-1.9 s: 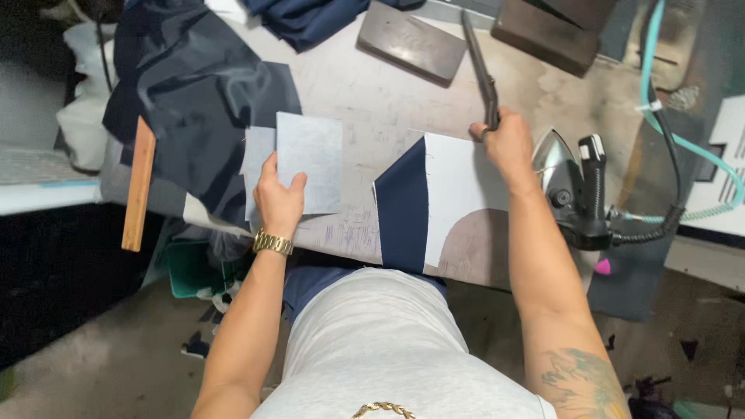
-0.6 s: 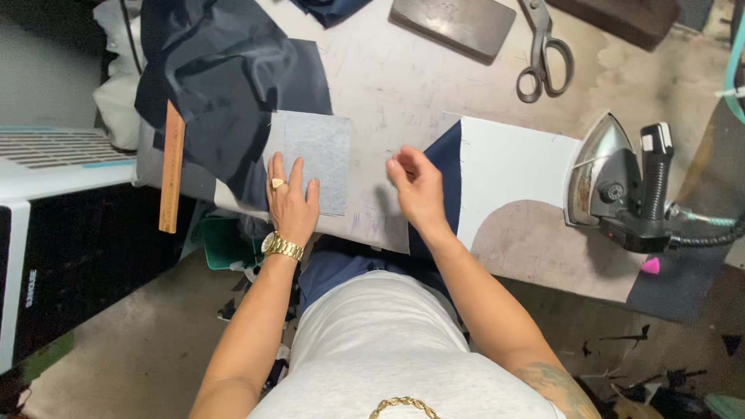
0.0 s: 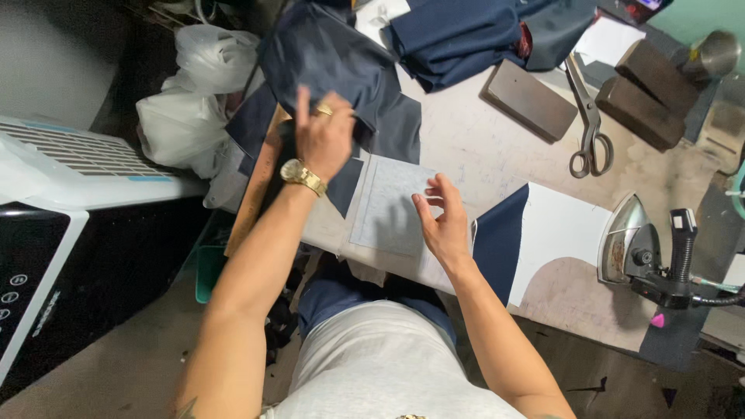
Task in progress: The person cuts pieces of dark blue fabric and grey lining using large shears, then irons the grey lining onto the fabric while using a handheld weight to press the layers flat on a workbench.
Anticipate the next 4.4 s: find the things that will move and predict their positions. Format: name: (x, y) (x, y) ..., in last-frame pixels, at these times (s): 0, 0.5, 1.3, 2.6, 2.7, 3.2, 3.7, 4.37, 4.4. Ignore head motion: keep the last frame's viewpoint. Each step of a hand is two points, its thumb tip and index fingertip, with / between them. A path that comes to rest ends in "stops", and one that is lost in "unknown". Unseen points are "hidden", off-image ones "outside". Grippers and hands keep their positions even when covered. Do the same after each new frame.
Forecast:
stack of grey lining squares: (393, 207) (393, 207) (356, 240) (431, 173) stops
dark satin lining scrap: (332, 81) (319, 186) (162, 43) (163, 40) (180, 58) outside hidden hidden hidden
left hand: (354, 116)/(352, 115) (309, 170)/(329, 160) (162, 61)/(163, 33) (154, 35)/(152, 24) (174, 59)/(172, 58) outside (286, 52)/(287, 48) (197, 33)/(199, 37) (201, 28)/(203, 32)
right hand: (413, 199)/(437, 175) (344, 175)/(335, 162) (361, 221)/(364, 211) (375, 144)/(382, 128) (367, 148)/(373, 135) (328, 106)/(340, 89) (329, 102)/(343, 86) (332, 94)/(347, 82) (333, 94)/(348, 82)

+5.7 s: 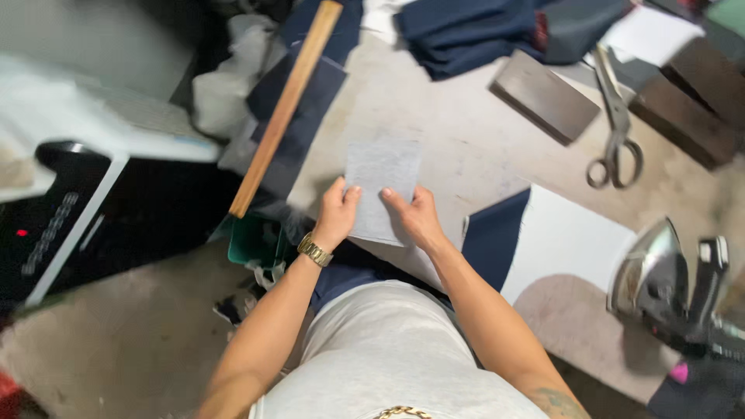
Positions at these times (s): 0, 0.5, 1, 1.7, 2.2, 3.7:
stack of grey lining squares: (382, 190) (341, 180) (343, 123) stops
steam iron: (666, 285) (666, 285) (666, 285) (682, 272) (726, 273) outside
rectangular metal weight: (545, 97) (545, 97) (545, 97) (546, 121) (622, 250) (527, 233)
left hand: (359, 184)/(353, 195) (310, 190)/(303, 203) (428, 144)/(441, 132) (536, 156)/(546, 118) (634, 292)/(631, 243) unknown
right hand: (379, 188)/(389, 196) (337, 190)/(344, 209) (654, 307)/(650, 300) (713, 264)/(736, 258) outside outside

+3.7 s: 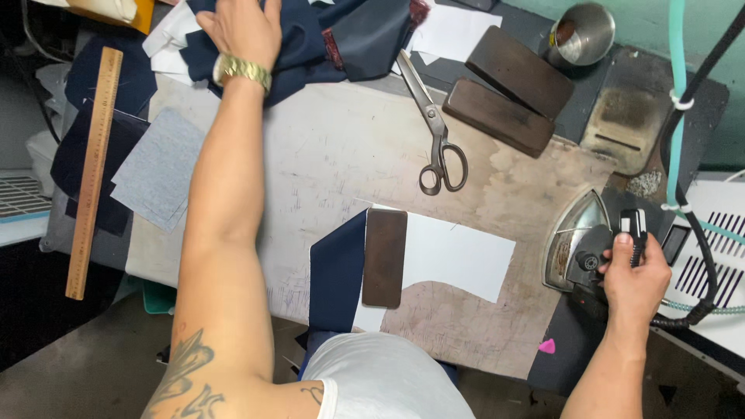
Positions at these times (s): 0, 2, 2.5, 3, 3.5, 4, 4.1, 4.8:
steam iron: (596, 250) (587, 279) stops
navy and white T-shaped fabric panel: (413, 254) (413, 254) (413, 254) (413, 254) (413, 254) (413, 254) (413, 254) (350, 256)
right hand: (624, 234)/(618, 239) (727, 395)/(735, 390) (611, 407)/(613, 402) (513, 403)/(510, 395) (501, 415)/outside outside outside (347, 335)/(353, 336)

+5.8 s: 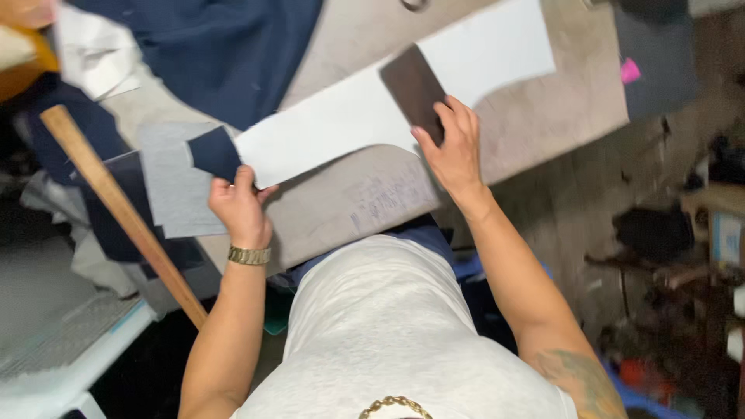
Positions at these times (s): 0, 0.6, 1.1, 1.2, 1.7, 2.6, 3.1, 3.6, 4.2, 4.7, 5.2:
rectangular metal weight: (417, 93) (522, 24) outside outside outside stops
navy and white T-shaped fabric panel: (372, 111) (407, 104) (416, 98) (421, 97) (444, 99) (413, 103) (315, 71) (369, 70) (368, 155) (372, 112) (361, 116)
left hand: (247, 168)/(240, 171) (232, 167)/(205, 148) (343, 125)/(323, 110) (347, 139)/(330, 142) (414, 170)/(406, 170) (298, 129)/(278, 103) (356, 127)/(314, 100) (209, 161)/(203, 157) (259, 194)/(258, 174) (264, 137)/(258, 131) (265, 178)/(255, 168)
right hand: (416, 129)/(437, 106) (505, 62)/(525, 40) (505, 19)/outside (499, 24)/outside (471, 59)/(466, 25) (509, 13)/(502, 20) unknown

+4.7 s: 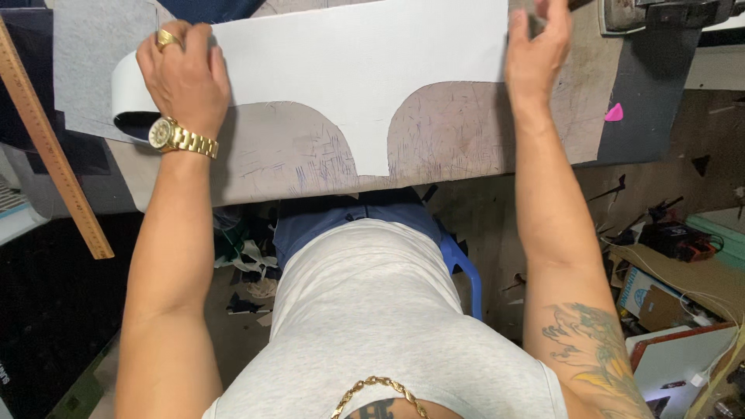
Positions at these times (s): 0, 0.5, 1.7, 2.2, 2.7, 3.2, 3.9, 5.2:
steam iron: (652, 15) outside (459, 24) (557, 38) (415, 39) (427, 32) (425, 44) (425, 44)
navy and white T-shaped fabric panel: (349, 64) (330, 68) stops
large navy fabric piece: (212, 9) (212, 9) (212, 9) (212, 9) (212, 9) (212, 9) outside outside
left hand: (213, 47)/(207, 36) (203, 97)/(193, 81) (202, 108)/(196, 94) (201, 111)/(190, 95) (202, 107)/(195, 95) (202, 110)/(196, 98) outside outside
right hand: (519, 13)/outside (658, 8)/outside outside/(475, 5) (558, 8)/(584, 26) (396, 65)/(434, 33) (406, 54)/(450, 33) outside outside

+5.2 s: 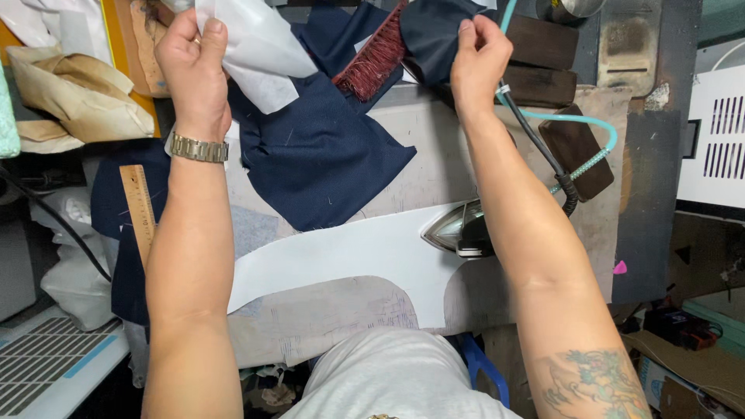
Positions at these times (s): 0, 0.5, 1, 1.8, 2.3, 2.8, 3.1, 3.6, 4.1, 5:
steam iron: (468, 230) (468, 230) (468, 230) (468, 230) (483, 235) (587, 227) (626, 227) stops
red bristle brush: (372, 56) (379, 41) (389, 64) (420, 141) hidden hidden hidden hidden hidden hidden
small white interfacing piece: (256, 49) (276, 35) (291, 24) (332, 120) (368, 215) (448, 290) (558, 288) (541, 256) (513, 225) (518, 226)
left hand: (219, 19)/(222, 12) (314, 1)/outside (373, 54)/(357, 42) (263, 97)/(270, 114) (346, 215)/(341, 232) (420, 287)/(420, 299) (541, 273)/(539, 282) (523, 261)/(517, 269) (500, 228)/(488, 238) (517, 238)/(511, 210)
right hand: (467, 22)/(470, 17) (361, 93)/(344, 71) (382, 103)/(380, 96) (382, 137)/(395, 96) (473, 260)/(498, 245) (601, 214)/(605, 217) (554, 324)/(552, 255) (545, 258)/(531, 241) (523, 233)/(528, 222) (527, 234)/(533, 227)

